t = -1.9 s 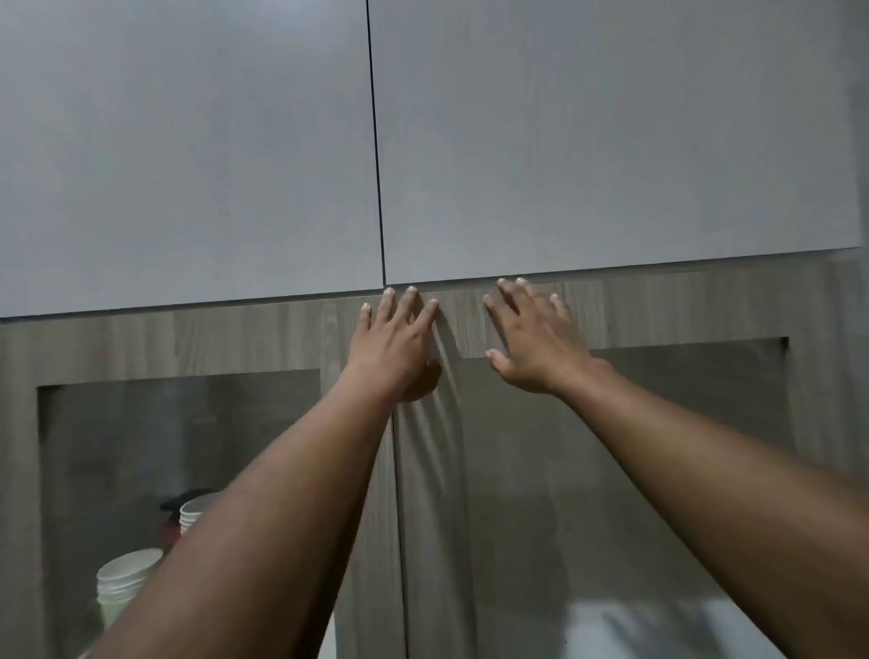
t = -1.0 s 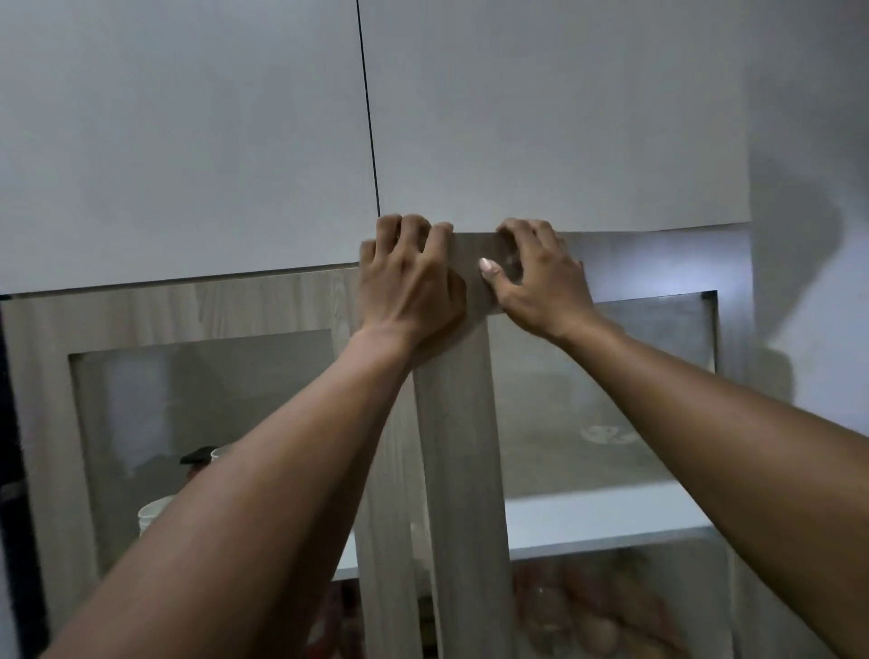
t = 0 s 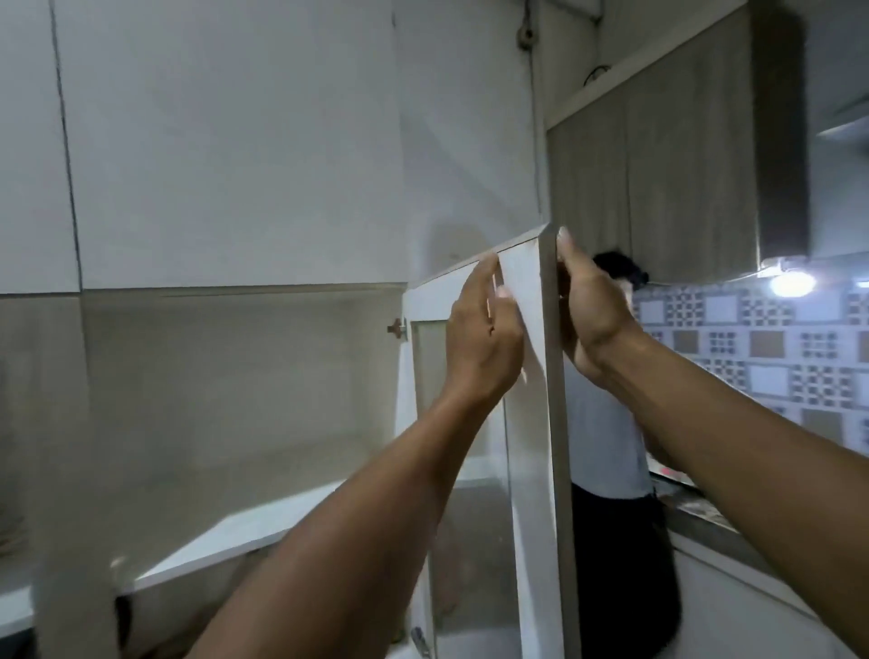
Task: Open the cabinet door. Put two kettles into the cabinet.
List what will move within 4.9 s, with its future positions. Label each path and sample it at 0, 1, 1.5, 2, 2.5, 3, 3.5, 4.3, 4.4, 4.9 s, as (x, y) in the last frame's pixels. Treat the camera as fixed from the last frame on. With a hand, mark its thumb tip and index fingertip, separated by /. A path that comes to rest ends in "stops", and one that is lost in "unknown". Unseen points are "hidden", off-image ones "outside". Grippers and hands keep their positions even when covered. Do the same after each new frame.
wood-framed glass cabinet door: (486, 496) (542, 464) (544, 496) (507, 473) stops
left hand: (501, 286)/(496, 253) (633, 352)/(628, 310) (592, 377)/(585, 334) (271, 485)/(268, 431) outside unknown
right hand: (559, 231)/(510, 264) (676, 335)/(696, 295) (653, 347)/(677, 295) (325, 451)/(332, 402) outside outside outside outside outside outside

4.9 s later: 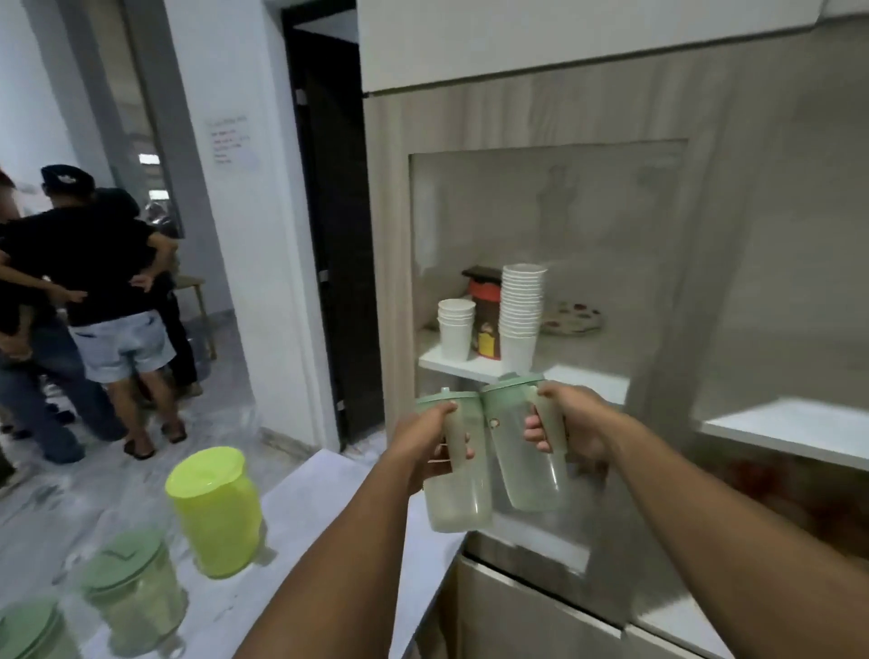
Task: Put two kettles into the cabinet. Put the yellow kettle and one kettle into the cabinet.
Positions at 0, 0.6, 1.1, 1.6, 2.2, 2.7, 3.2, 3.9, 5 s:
yellow plastic kettle: (217, 512) (217, 512) (217, 512) (217, 512) (217, 512) (217, 512) (217, 512) (217, 512) (283, 508)
clear kettle with green lid: (524, 443) outside outside outside outside stops
clear kettle with green lid: (455, 461) outside outside outside outside outside stops
clear kettle with green lid: (134, 591) (134, 591) (134, 591) (134, 591) (134, 591) (134, 591) (134, 591) (134, 591) (193, 598)
left hand: (457, 407)/(458, 426) outside outside outside outside outside (692, 381)/(690, 392) (150, 548)/(136, 571) (199, 542)/(178, 565)
right hand: (538, 388)/(529, 413) outside outside outside outside outside (721, 369)/(713, 376) (257, 480)/(267, 484) (286, 467)/(291, 474)

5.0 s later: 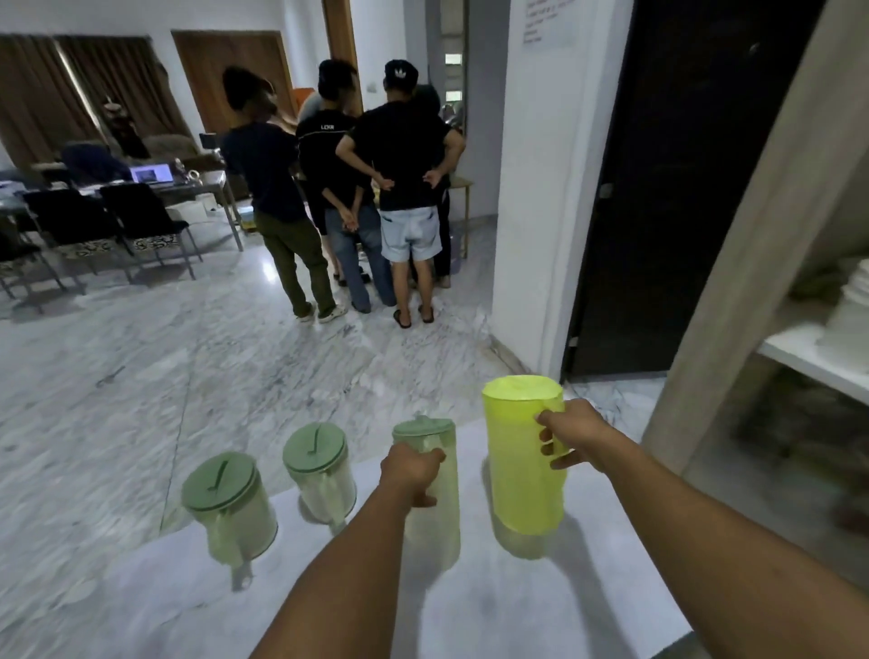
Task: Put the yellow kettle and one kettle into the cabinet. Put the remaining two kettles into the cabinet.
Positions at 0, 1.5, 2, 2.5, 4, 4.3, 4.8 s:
clear kettle with green lid: (429, 492) hidden hidden hidden outside stops

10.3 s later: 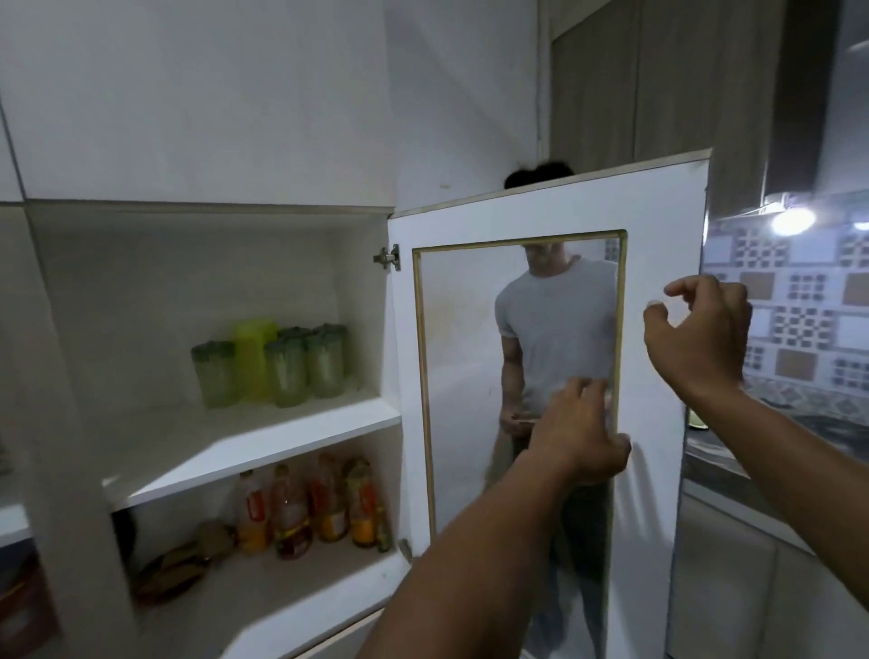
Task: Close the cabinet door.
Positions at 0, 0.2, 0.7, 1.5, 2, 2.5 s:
wood-framed glass cabinet door: (536, 428) (538, 427) (527, 421) (331, 466) (295, 420) (283, 400)
left hand: (632, 436)/(608, 377) (662, 442)/(643, 373) unknown
right hand: (653, 306)/(669, 295) (658, 298)/(689, 289) (680, 263)/(647, 315) (201, 339)/(220, 286) (142, 373)/(140, 323) (146, 375)/(144, 329)

